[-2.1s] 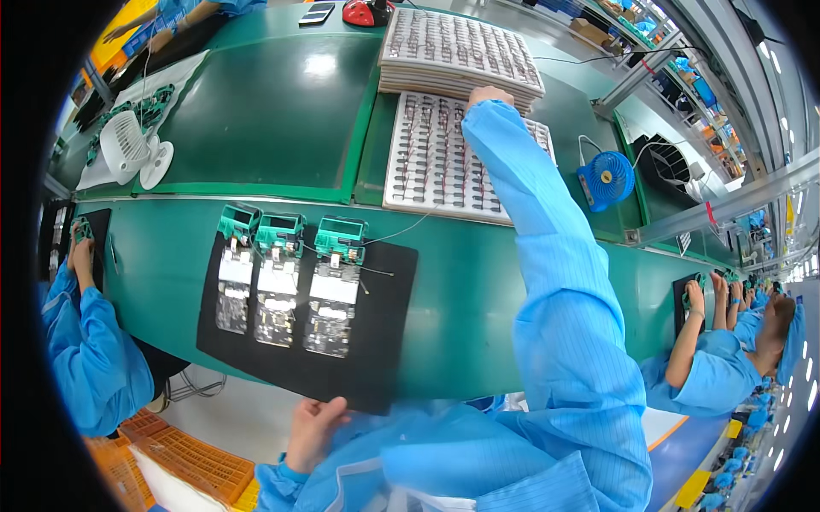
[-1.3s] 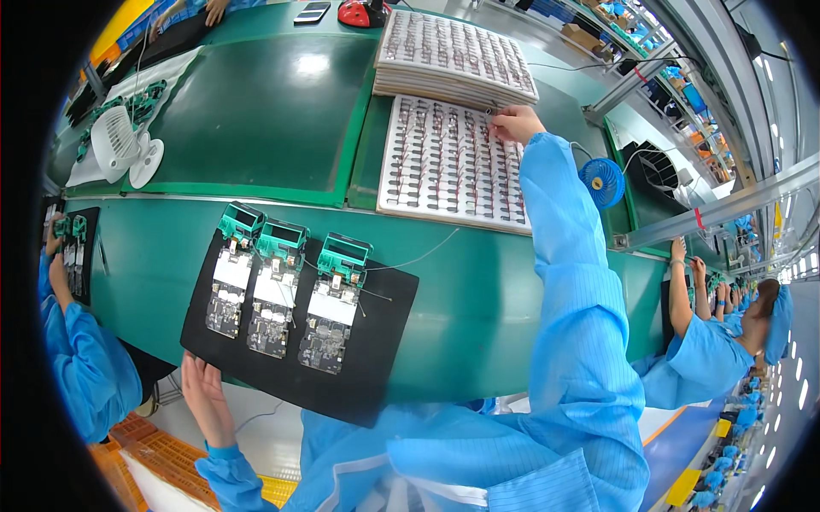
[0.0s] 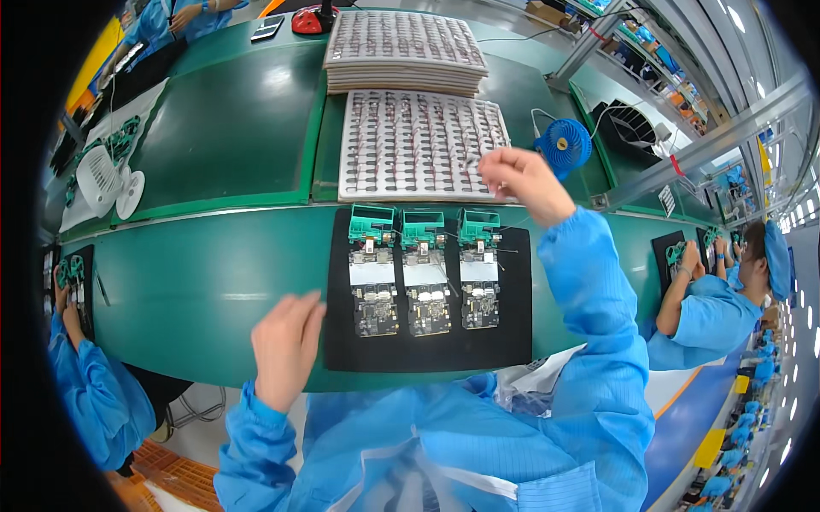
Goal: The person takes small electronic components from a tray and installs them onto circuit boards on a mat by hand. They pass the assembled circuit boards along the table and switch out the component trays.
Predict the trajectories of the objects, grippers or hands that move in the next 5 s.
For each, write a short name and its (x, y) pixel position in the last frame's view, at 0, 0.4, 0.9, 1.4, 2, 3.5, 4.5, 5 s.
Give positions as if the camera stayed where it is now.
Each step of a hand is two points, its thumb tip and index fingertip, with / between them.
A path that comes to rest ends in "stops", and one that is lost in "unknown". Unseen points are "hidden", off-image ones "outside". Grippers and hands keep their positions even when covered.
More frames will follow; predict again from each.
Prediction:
small wired components: (488, 179) (490, 255) (511, 238) (507, 220) (511, 220) (428, 218) hidden hidden
left hand: (312, 317)/(315, 286) (480, 242)/(491, 226) (503, 226)/(511, 217) (504, 206)/(508, 201) (504, 213)/(509, 205) (422, 211)/(426, 206) (401, 225)/(417, 208) (396, 222)/(412, 209)
right hand: (484, 171)/(478, 173) (504, 260)/(496, 262) (522, 246)/(514, 251) (514, 231)/(514, 229) (517, 232)/(517, 230) (436, 230)/(438, 225) (436, 217)/(439, 214) (440, 102)/(442, 100)

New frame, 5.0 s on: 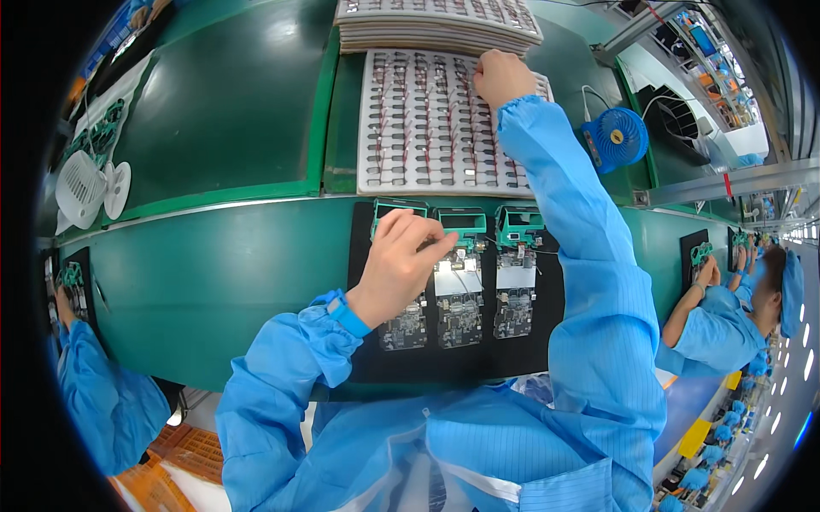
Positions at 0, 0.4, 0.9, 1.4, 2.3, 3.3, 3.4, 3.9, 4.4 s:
small wired component: hidden hidden (478, 102) (484, 159) (559, 152) (409, 308) (396, 288) (396, 269) hidden
left hand: (431, 252)/(453, 239) (407, 257)/(440, 238) (405, 220)/(409, 178) (466, 165)/(468, 153) (491, 59)/(494, 56) (396, 290)/(406, 270) (384, 275)/(386, 261) (391, 258)/(392, 254) (373, 262)/(403, 247)
right hand: (481, 75)/(483, 71) (463, 75)/(477, 70) (494, 97)/(486, 107) (502, 161)/(498, 162) (573, 176)/(569, 173) (428, 317)/(428, 308) (412, 305)/(415, 296) (410, 283)/(413, 277) (526, 260)/(531, 264)

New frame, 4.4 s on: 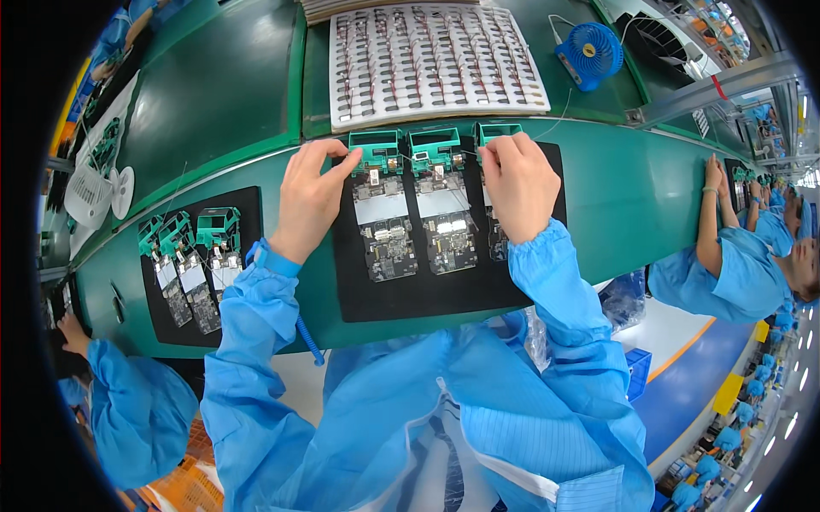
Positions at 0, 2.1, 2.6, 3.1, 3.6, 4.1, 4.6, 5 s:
black mat with three circuit boards: (199, 269) (211, 277) (271, 264) (460, 237) (474, 233) (451, 240) (464, 230) (464, 230)
small wired components: hidden hidden hidden hidden hidden (398, 13) (413, 106) (495, 203)
left hand: (337, 173)/(359, 151) (141, 317)/(140, 309) (173, 305)/(169, 287) (340, 282)/(325, 252) (365, 252)/(348, 218) (329, 274)/(316, 233) (388, 111)/(393, 85) (478, 184)/(487, 164)
right hand: (488, 153)/(493, 155) (588, 325)/(594, 318) (661, 299)/(671, 291) (435, 24)/(433, 20) (387, 26)/(386, 27) (407, 15)/(408, 18) (438, 112)/(430, 115) (510, 210)/(507, 209)

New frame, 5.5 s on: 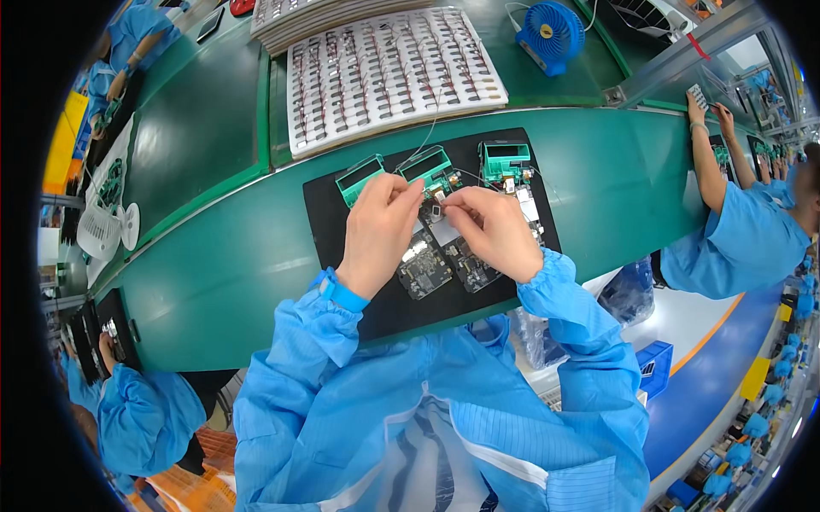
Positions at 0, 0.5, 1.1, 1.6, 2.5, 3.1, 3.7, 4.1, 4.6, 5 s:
small wired components: (436, 209) (473, 206) (526, 167) (521, 189) (341, 211) (344, 194) hidden hidden hidden hidden
left hand: (415, 202)/(421, 185) (458, 219)/(462, 193) (522, 154)/(522, 149) (489, 182)/(514, 157) (330, 209)/(330, 198) (338, 200)/(339, 188) (330, 217)/(340, 195) (321, 219)/(339, 198) (315, 213)/(322, 204) (318, 216)/(322, 209)
right hand: (453, 212)/(450, 208) (488, 209)/(478, 212) (535, 178)/(537, 178) (527, 201)/(527, 180) (356, 219)/(356, 213) (369, 217)/(352, 198) (468, 171)/(472, 171) (473, 167)/(478, 175) (390, 201)/(397, 204) (392, 199)/(396, 196)

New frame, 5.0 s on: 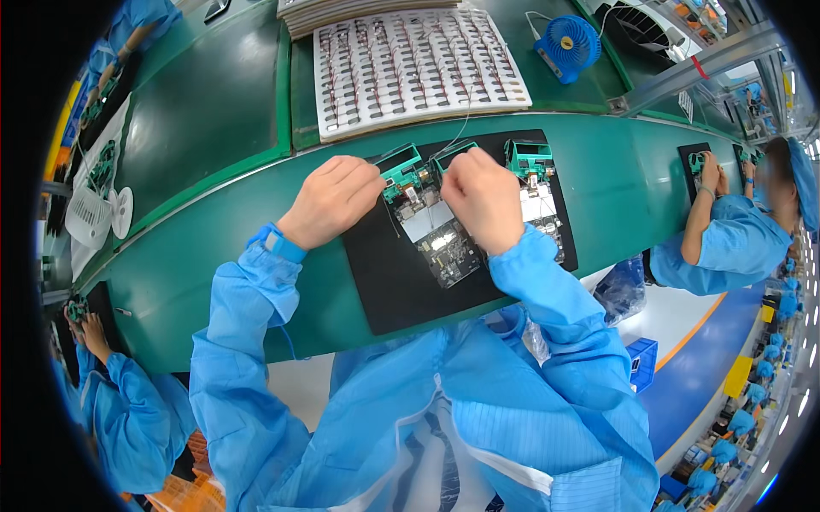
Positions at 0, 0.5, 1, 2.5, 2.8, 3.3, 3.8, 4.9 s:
black mat with three circuit boards: (455, 230) (455, 230) (462, 216) (609, 175) (609, 175) (609, 175) (609, 175) hidden
left hand: (370, 193)/(380, 185) (454, 255)/(468, 241) (362, 255)/(357, 239) (365, 248)/(377, 240) (355, 256)/(364, 249) (353, 261)/(361, 255) (354, 264)/(361, 257) (353, 267)/(360, 261)
right hand: (451, 180)/(457, 177) (482, 252)/(485, 246) (621, 280)/(627, 272) (351, 34)/(359, 35) (349, 43)/(350, 38) (349, 54)/(357, 49) (355, 57)/(365, 46) (347, 57)/(355, 60)

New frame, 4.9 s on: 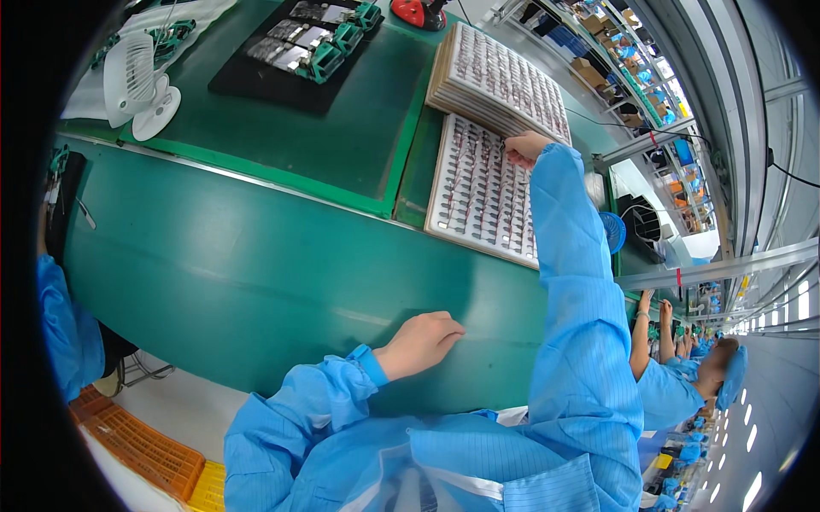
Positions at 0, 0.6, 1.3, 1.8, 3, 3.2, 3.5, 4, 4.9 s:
black mat with three circuit boards: (297, 54) (297, 54) (339, 47) (428, 354) (620, 328) stops
small wired components: (505, 151) (527, 180) (560, 323) (567, 377) (619, 300) (611, 298) (608, 304) (606, 327) (607, 327)
left hand: (455, 338)/(459, 334) (383, 280)/(390, 272) (258, 91)/(239, 104) (393, 426)/(382, 439) (622, 294)/(624, 289) (613, 289)/(617, 286) (612, 296)/(615, 292) (606, 305)/(622, 291) (604, 325)/(606, 319)
right hand: (502, 146)/(507, 154) (534, 182)/(530, 186) (569, 335)/(565, 333) (574, 386)/(569, 384) (617, 312)/(611, 314) (610, 309)/(605, 309) (607, 311)/(602, 311) (614, 324)/(604, 323) (611, 339)/(606, 337)

